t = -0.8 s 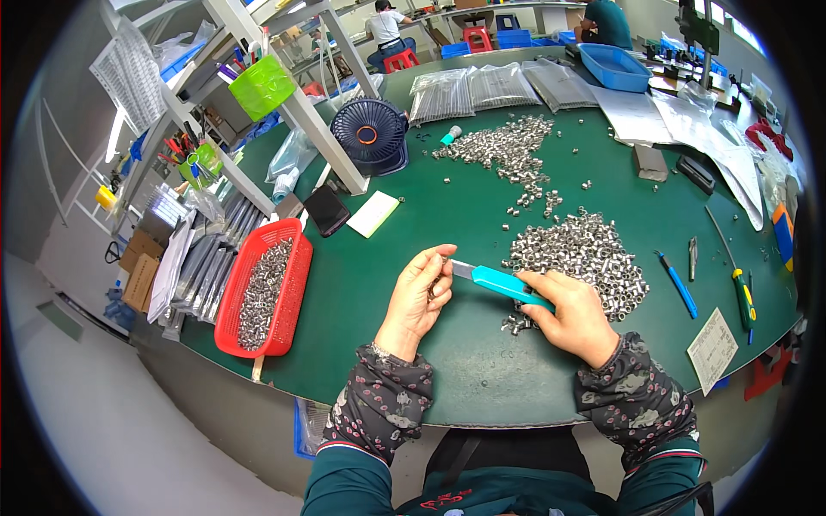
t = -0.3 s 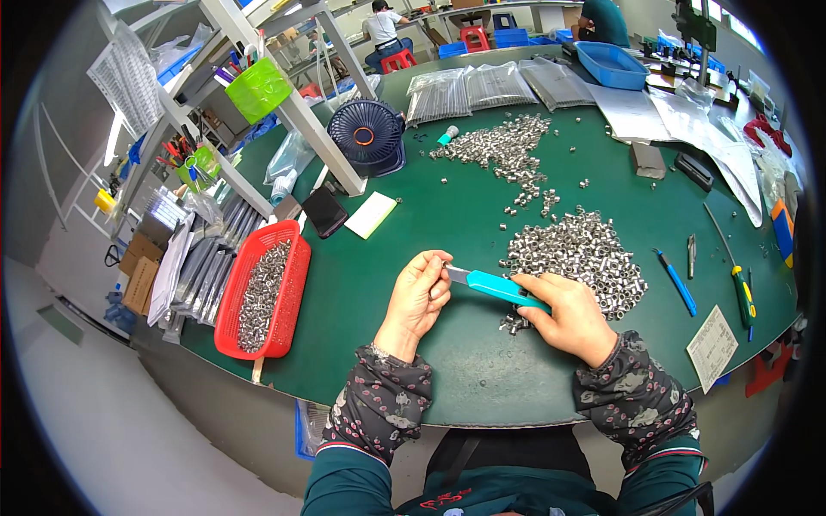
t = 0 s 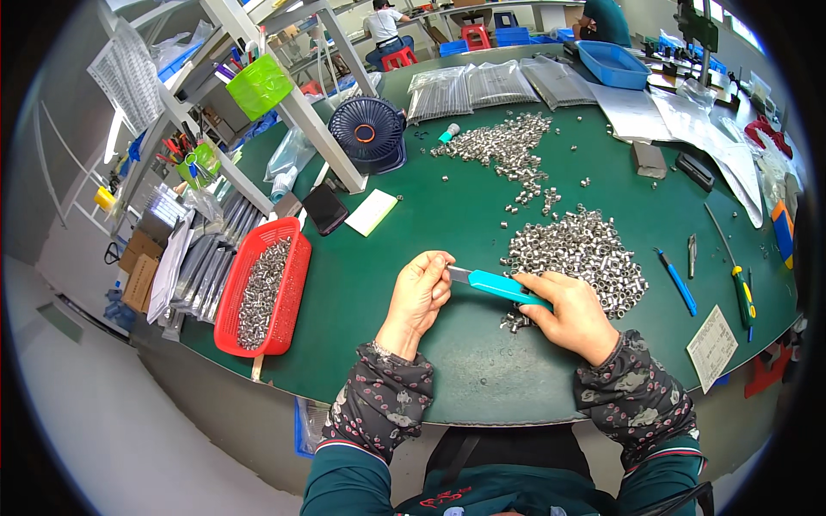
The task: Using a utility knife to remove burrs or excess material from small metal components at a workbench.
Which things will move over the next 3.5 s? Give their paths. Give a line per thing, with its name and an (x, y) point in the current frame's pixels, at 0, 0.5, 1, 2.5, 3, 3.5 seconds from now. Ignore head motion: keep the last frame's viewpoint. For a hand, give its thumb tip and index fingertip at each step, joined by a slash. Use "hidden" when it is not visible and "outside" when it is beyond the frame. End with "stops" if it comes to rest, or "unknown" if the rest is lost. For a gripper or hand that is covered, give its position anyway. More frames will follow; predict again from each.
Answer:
teal utility knife: (498, 286) (499, 287) (498, 287) (518, 260) (535, 267) (520, 283)
left hand: (437, 254)/(450, 260) (439, 252)/(451, 265) (436, 250)/(448, 271) (234, 254)/(236, 250) (274, 232)/(265, 225) (353, 211)/(304, 210)
right hand: (525, 312)/(519, 280) (528, 309)/(521, 277) (529, 310)/(522, 278) (542, 288)/(542, 254) (555, 295)/(552, 259) (546, 308)/(541, 272)

